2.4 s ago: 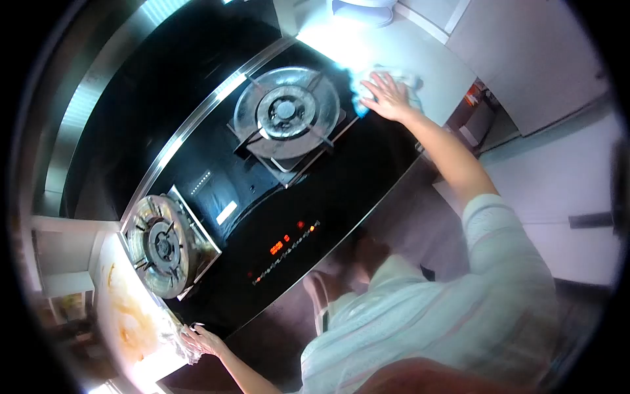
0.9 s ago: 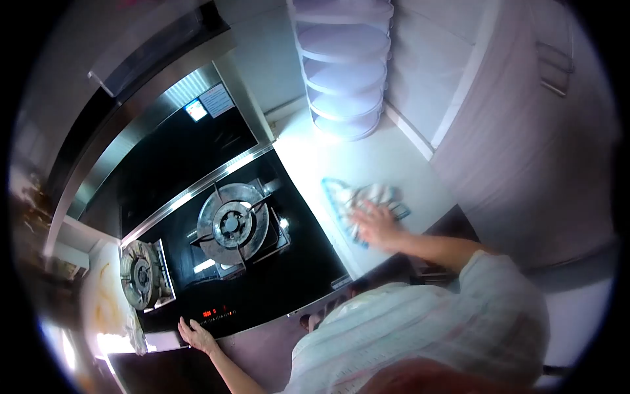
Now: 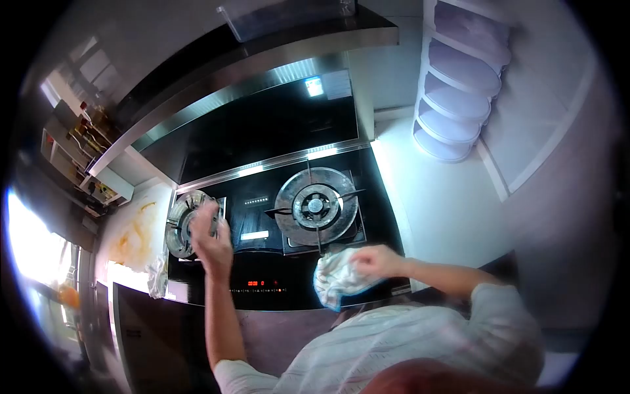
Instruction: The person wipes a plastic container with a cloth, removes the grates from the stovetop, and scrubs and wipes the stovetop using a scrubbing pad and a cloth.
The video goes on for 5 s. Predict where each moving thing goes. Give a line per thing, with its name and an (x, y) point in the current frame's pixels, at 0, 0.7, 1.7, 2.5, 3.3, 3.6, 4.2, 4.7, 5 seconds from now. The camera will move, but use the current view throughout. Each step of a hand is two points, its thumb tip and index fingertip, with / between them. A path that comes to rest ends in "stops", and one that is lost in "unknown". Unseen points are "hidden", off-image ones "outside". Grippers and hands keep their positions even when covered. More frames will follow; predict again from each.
white cloth with blue trim: (341, 277) (345, 277) (324, 288) (353, 259) (233, 318) (223, 320) (185, 328) (211, 337) (203, 328)
clear plastic container: (285, 17) (283, 17) (168, 293) (193, 334) (232, 341) (213, 329) (189, 340) (193, 337) (206, 335)
left hand: (220, 222)/(214, 207) (240, 19)/(231, 3) (176, 345)/(175, 346) (197, 373)/(193, 371) (209, 375)/(207, 373) (179, 364)/(160, 350) (191, 362)/(172, 349) (194, 363)/(177, 347) (202, 363)/(191, 346)
right hand: (356, 269)/(351, 261) (413, 269)/(409, 266) (325, 297)/(321, 288) (339, 251)/(339, 251) (211, 317)/(218, 314) (205, 321)/(207, 316) (168, 329)/(172, 327) (209, 353)/(200, 345) (204, 350)/(201, 347)

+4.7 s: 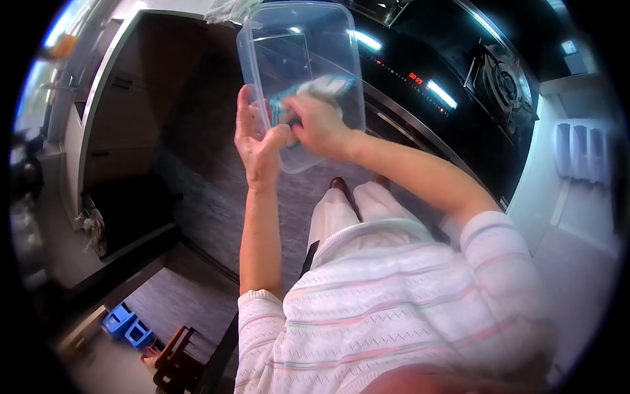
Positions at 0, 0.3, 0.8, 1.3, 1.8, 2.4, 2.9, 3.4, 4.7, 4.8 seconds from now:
white cloth with blue trim: (313, 101) (304, 82) (309, 76) (309, 78) (327, 87) (304, 153) (452, 56) (381, 60) (503, 143) (505, 144)
clear plastic container: (301, 84) (314, 93) (322, 90) (329, 91) (334, 89) (310, 75) (312, 74) (367, 99) hidden hidden
left hand: (282, 129)/(252, 87) (286, 136)/(271, 99) (291, 127)/(282, 95) (298, 124)/(277, 89) (308, 125)/(281, 78) (273, 124)/(246, 75) (254, 130)/(259, 75) (312, 140)/(333, 80) unknown
right hand: (295, 124)/(289, 105) (285, 115)/(281, 109) (285, 71)/(278, 58) (299, 69)/(292, 51) (325, 79)/(327, 60) (313, 159)/(302, 158) (497, 52)/(466, 31) (400, 42)/(366, 26) (519, 161)/(516, 155) (523, 167)/(518, 155)

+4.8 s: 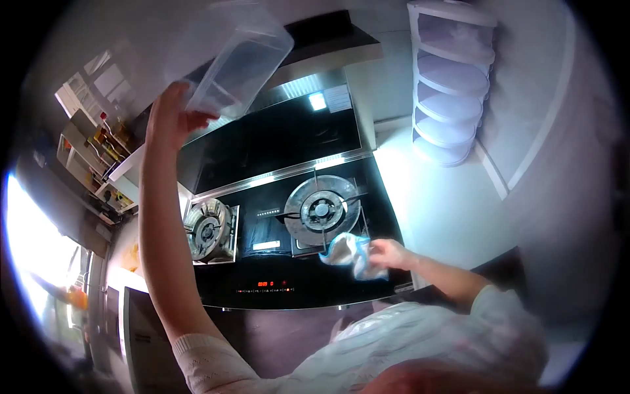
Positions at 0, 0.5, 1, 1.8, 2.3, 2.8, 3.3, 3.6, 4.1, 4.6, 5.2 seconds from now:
white cloth with blue trim: (352, 255) (359, 257) (359, 257) (359, 257) (359, 257) (359, 256) (403, 205) (375, 246) (334, 282) (323, 279) (323, 279)
clear plastic container: (231, 61) (295, 19) (313, 11) (322, 17) hidden hidden hidden hidden hidden hidden hidden
black stove grate with square base: (322, 212) (322, 212) (322, 212) (322, 212) (322, 212) (322, 212) (322, 212) (322, 212) (322, 212) (324, 212) (401, 207)
left hand: (182, 80)/(193, 83) (275, 15)/(266, 20) (310, 1)/(284, 18) (338, 7)/(317, 6) (369, 160)/(371, 147) (365, 268)/(369, 254) (372, 260)/(368, 243) (352, 279)/(350, 267) (311, 277)/(316, 269) (283, 219)/(280, 216) (356, 213)/(355, 208)
right hand: (369, 259)/(364, 252) (405, 252)/(400, 248) (409, 248)/(403, 246) (417, 248)/(412, 247) (438, 218)/(433, 217) (424, 205)/(421, 201) (400, 198)/(397, 187) (378, 258)/(371, 238) (338, 269)/(332, 259) (363, 203)/(366, 197) (443, 196)/(444, 193)

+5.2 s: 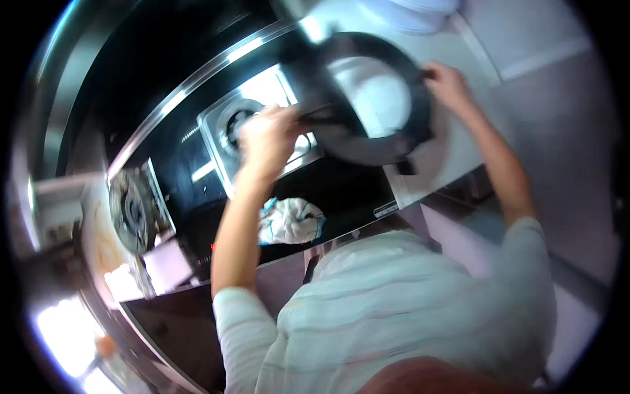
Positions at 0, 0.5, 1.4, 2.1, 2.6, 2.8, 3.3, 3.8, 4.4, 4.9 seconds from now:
white cloth with blue trim: (291, 221) (291, 221) (291, 221) (291, 221) (291, 221) (291, 221) (291, 221) (284, 241) (214, 224) (183, 116)
black stove grate with square base: (364, 100) (440, 95) (428, 108) stops
round metal stove grate with wind shield: (132, 210) (132, 210) (146, 200) (162, 169) (457, 88) (456, 83) (447, 68) stops
left hand: (296, 128)/(292, 121) (398, 101)/(394, 99) (121, 229)/(128, 228) (122, 214)/(127, 205) (427, 86)/(408, 83) (429, 87)/(407, 85) (282, 187)/(273, 172) (235, 269)/(239, 260) (165, 250)/(156, 235) (168, 270)/(161, 268)
right hand: (423, 79)/(423, 74) (491, 86)/(488, 79) (134, 209)/(148, 202) (177, 167)/(190, 150) (516, 104)/(502, 98) (509, 102)/(496, 94) (532, 96)/(525, 88) (267, 255)/(263, 243) (179, 215)/(174, 196) (171, 141)/(164, 117)

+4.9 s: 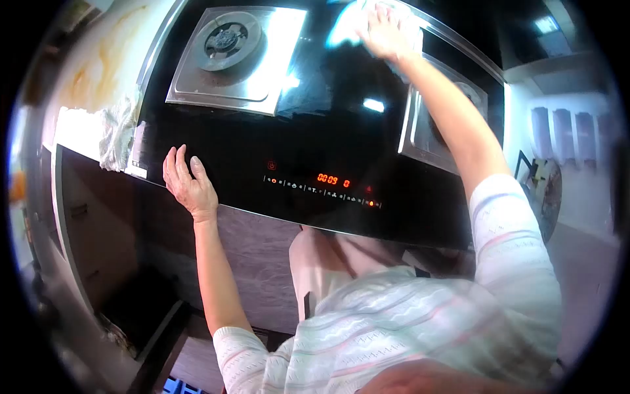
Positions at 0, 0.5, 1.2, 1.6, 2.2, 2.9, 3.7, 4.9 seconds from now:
white cloth with blue trim: (374, 25) (320, 56) (244, 102) (262, 110) (229, 103) (208, 103) (321, 39) outside
left hand: (195, 156)/(184, 145) (195, 160)/(185, 146) (196, 162)/(187, 148) (196, 161)/(187, 148) (195, 162)/(184, 149) (195, 162)/(186, 149) (194, 161)/(186, 149) (167, 149)/(158, 134)
right hand: (352, 28)/(368, 5) (295, 69)/(299, 39) (205, 121)/(199, 98) (227, 136)/(219, 111) (210, 123)/(195, 107) (199, 131)/(183, 119) (286, 53)/(287, 25) outside

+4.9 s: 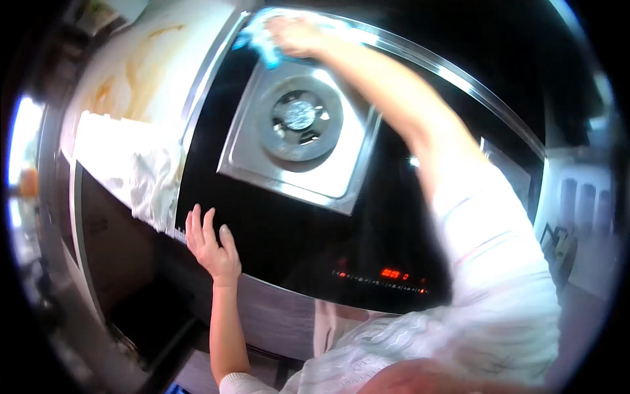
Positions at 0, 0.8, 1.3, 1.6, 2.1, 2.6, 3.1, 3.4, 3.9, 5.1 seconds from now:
white cloth with blue trim: (285, 34) (457, 94) (274, 36) (240, 70) (202, 132) (234, 57) hidden hidden hidden hidden
crumpled white rag: (156, 185) (156, 185) (156, 185) (156, 185) (154, 185) (130, 172) hidden hidden hidden hidden
left hand: (223, 228)/(212, 210) (221, 227)/(211, 210) (219, 228)/(209, 212) (222, 235)/(210, 219) (169, 214)/(160, 197) (115, 197)/(111, 187) (81, 239)/(79, 234) (67, 234)/(65, 231) (61, 237)/(61, 234) unknown
right hand: (275, 40)/(269, 28) (451, 102)/(441, 86) (260, 41)/(262, 39) (227, 99)/(225, 88) (211, 153)/(196, 142) (232, 37)/(234, 31) (110, 93)/(112, 90) (43, 146)/(46, 144) unknown

